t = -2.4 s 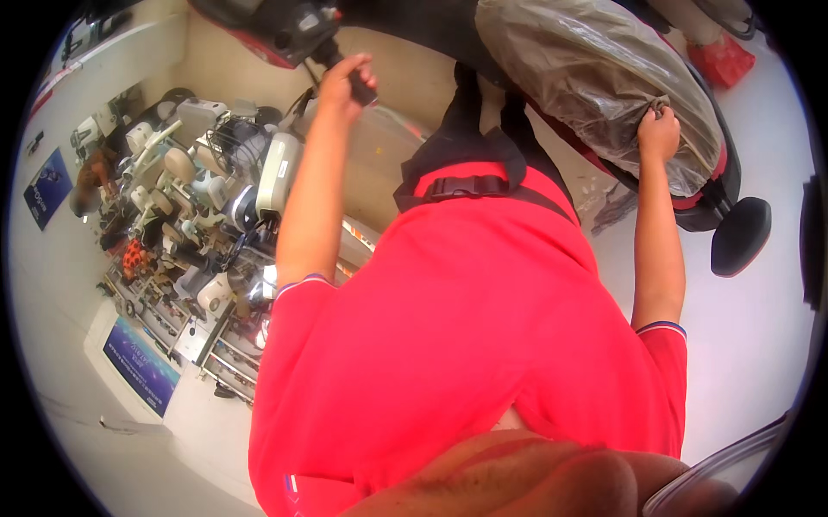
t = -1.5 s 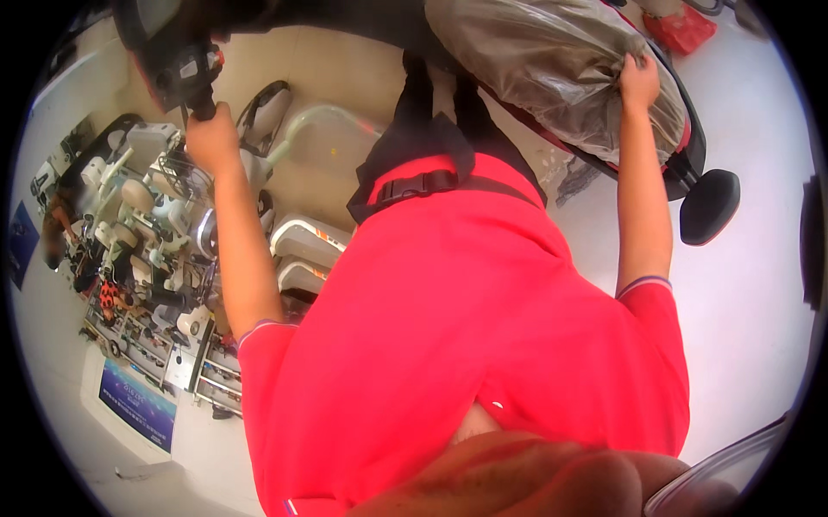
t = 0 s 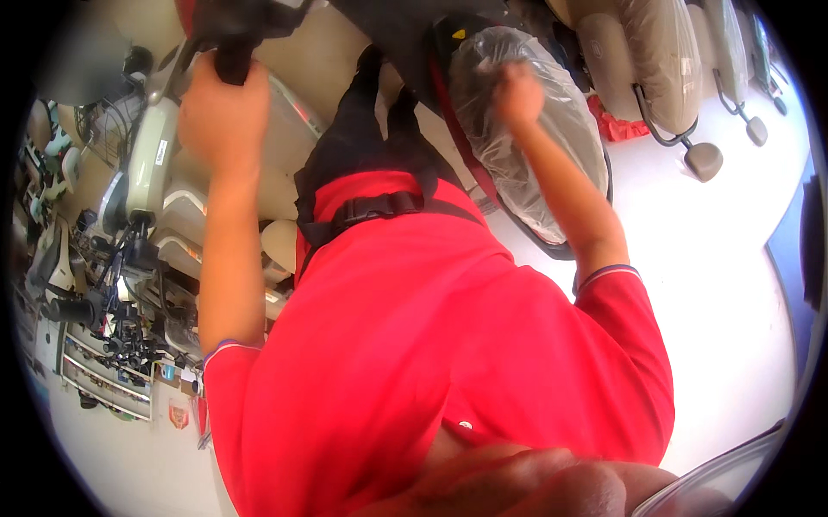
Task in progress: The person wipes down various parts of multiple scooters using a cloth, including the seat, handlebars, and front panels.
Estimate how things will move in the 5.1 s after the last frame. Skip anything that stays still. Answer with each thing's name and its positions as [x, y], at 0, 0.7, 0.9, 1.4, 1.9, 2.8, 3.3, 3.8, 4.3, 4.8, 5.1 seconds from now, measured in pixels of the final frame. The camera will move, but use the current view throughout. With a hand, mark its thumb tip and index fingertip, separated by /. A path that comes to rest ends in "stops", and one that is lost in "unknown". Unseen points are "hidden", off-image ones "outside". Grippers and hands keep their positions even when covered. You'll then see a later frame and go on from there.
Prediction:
gray-beige cleaning cloth: [502, 75] [512, 33] [494, 54] [460, 96] [502, 16] [497, 186] [540, 220] [550, 205] [453, 20] [528, 146] [546, 190]
left hand: [253, 52]/[225, 56] [253, 45]/[222, 51] [262, 45]/[229, 50] [277, 67]/[251, 64] [275, 70]/[252, 61] [226, 45]/[194, 39] [497, 214]/[501, 177] [531, 196]/[526, 191] [463, 24]/[442, 9] [529, 154]/[523, 140] [531, 194]/[537, 182]
right hand: [505, 82]/[504, 75] [511, 44]/[522, 42] [505, 11]/[510, 15] [450, 116]/[455, 115] [502, 31]/[503, 27] [495, 196]/[501, 193] [548, 226]/[553, 207] [547, 242]/[552, 223] [599, 268]/[610, 275] stops

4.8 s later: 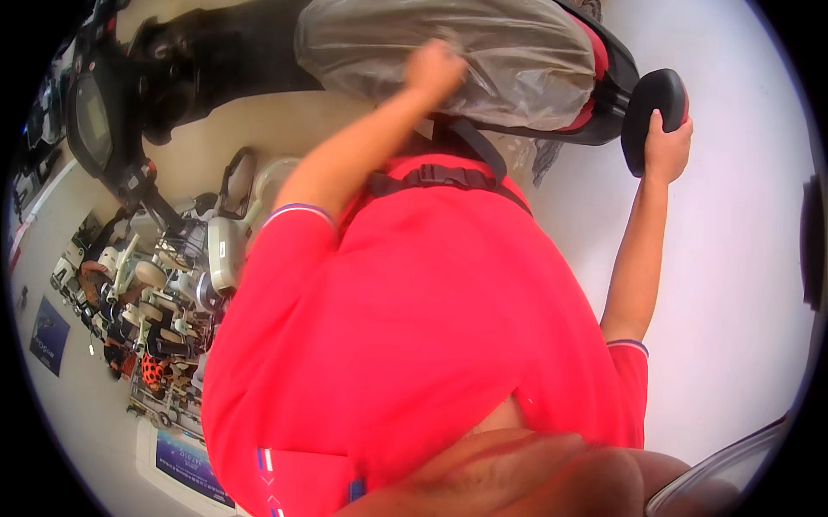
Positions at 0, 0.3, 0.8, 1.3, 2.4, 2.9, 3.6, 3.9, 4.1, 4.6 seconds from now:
gray-beige cleaning cloth: [453, 54] [517, 74] [359, 14] outside outside [613, 69] hidden hidden hidden hidden
left hand: [457, 60]/[447, 53] [506, 92]/[498, 76] [373, 22]/[348, 19] outside outside [594, 74]/[592, 73] [624, 64]/[622, 59] [612, 67]/[615, 66] [661, 66]/[663, 63] [679, 108]/[674, 97]
right hand: [656, 112]/[684, 119] [655, 111]/[682, 117] [653, 111]/[680, 117] [653, 112]/[678, 117] [652, 109]/[679, 114] [679, 130]/[681, 120] [680, 137]/[675, 128] [690, 154]/[678, 135] [691, 153]/[676, 135] [701, 194]/[692, 157]

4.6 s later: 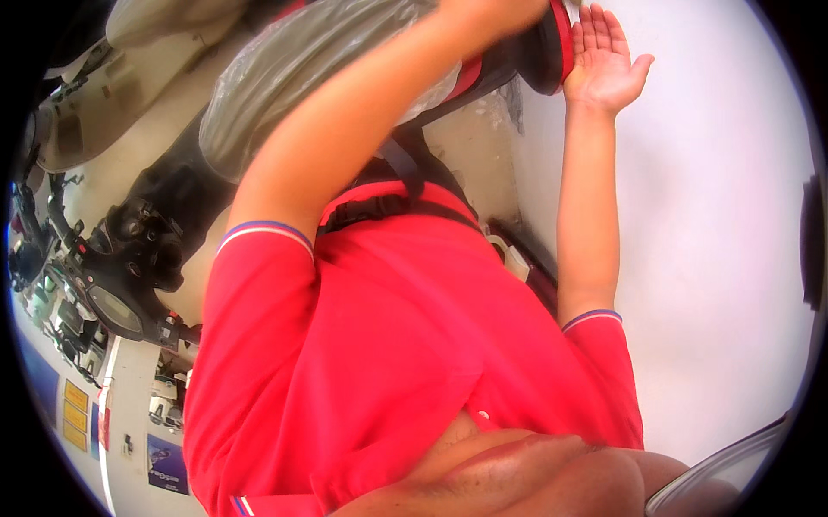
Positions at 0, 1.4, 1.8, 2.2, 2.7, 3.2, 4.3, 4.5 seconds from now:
gray-beige cleaning cloth: hidden [520, 36] [537, 34] [541, 62] [509, 52] [486, 45] [460, 35] [460, 35]
left hand: outside [512, 48]/[504, 39] [518, 26]/[504, 21] [535, 85]/[519, 72] [500, 53]/[496, 32] [474, 31]/[465, 15] [316, 288]/[331, 291] [323, 287]/[338, 289]
right hand: [651, 51]/[609, 15] outside outside outside outside outside [603, 2]/outside outside

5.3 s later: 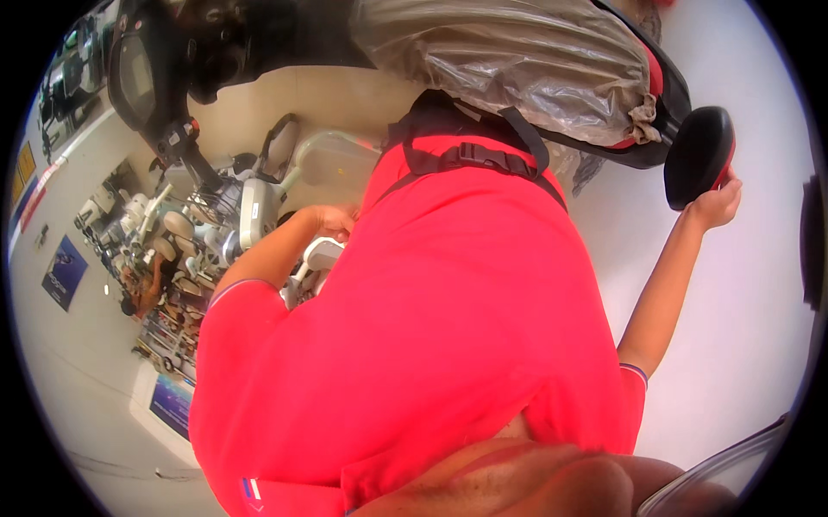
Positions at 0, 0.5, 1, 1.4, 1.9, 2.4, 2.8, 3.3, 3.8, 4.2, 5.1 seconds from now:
gray-beige cleaning cloth: [643, 120] [643, 120] [643, 120] [643, 120] [643, 120] [641, 121] [634, 127] [677, 92] [667, 75] [636, 32] [671, 94]
left hand: [358, 236]/[369, 234] [369, 237]/[370, 236] [386, 111]/[388, 111] [422, 114]/[419, 119] [449, 94]/[441, 96] [630, 112]/[629, 90] [633, 134]/[629, 116] [678, 95]/[674, 89] [664, 71]/[659, 68] [636, 25]/[630, 15] [658, 87]/[655, 75]
right hand: [736, 183]/[725, 164] [738, 179]/[727, 165] [738, 175]/[731, 167] [730, 152]/[720, 156] [723, 149]/[717, 154] [721, 150]/[709, 150] [719, 150]/[708, 155] [712, 149]/[709, 156] stops

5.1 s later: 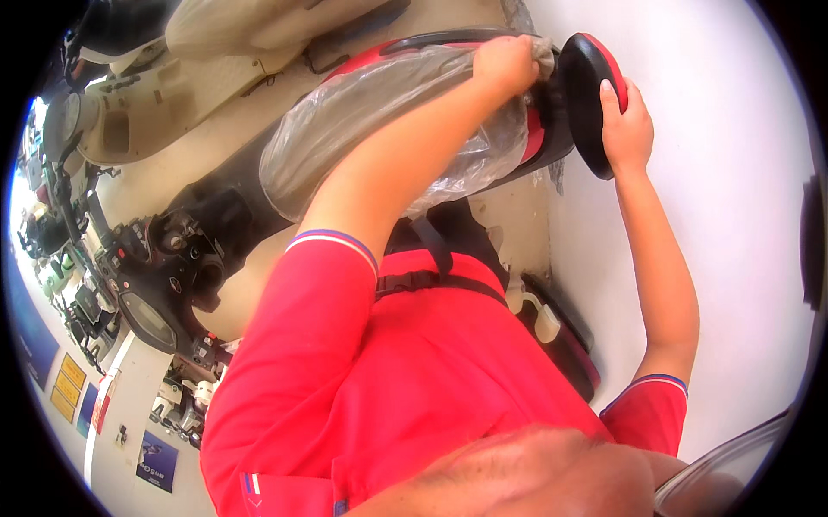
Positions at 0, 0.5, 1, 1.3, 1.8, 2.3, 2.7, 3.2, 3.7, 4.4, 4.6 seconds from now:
gray-beige cleaning cloth: [542, 57] [424, 115] [432, 109] [418, 107] [448, 120] [586, 160] [557, 100] [476, 160] [550, 106] [475, 172] [519, 147]
left hand: [525, 64]/[516, 55] [410, 134]/[398, 130] [411, 129]/[407, 125] [400, 124]/[394, 122] [456, 133]/[446, 134] [612, 126]/[616, 113] [598, 74]/[596, 58] stops
right hand: [605, 83]/[618, 81] [605, 82]/[619, 81] [608, 80]/[624, 80] [606, 74]/[619, 72] [633, 142]/[627, 122] [600, 180]/[595, 165] [555, 111]/[566, 102] [477, 175]/[477, 170] [547, 121]/[555, 110] [478, 175]/[480, 169] [524, 141]/[524, 140]

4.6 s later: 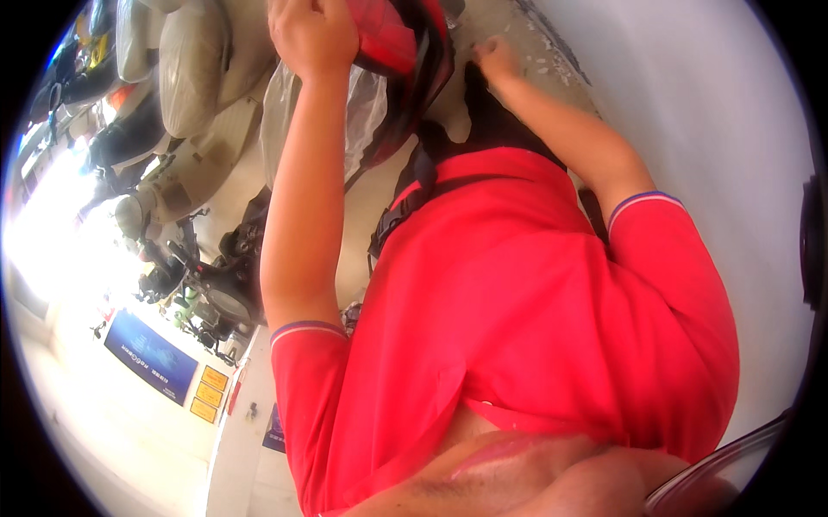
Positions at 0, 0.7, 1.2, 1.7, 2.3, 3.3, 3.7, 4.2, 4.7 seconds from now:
gray-beige cleaning cloth: [475, 54] outside [340, 129] [334, 174] [320, 149] [354, 102] [339, 146] hidden hidden
left hand: outside outside [320, 132]/[323, 119] [331, 176]/[321, 178] [337, 149]/[321, 150] [378, 105]/[367, 100] [348, 151]/[342, 153] [378, 157]/[375, 160] [421, 105]/[424, 106]
right hand: [471, 46]/[478, 44] outside [313, 70]/[307, 45] outside outside outside outside outside outside

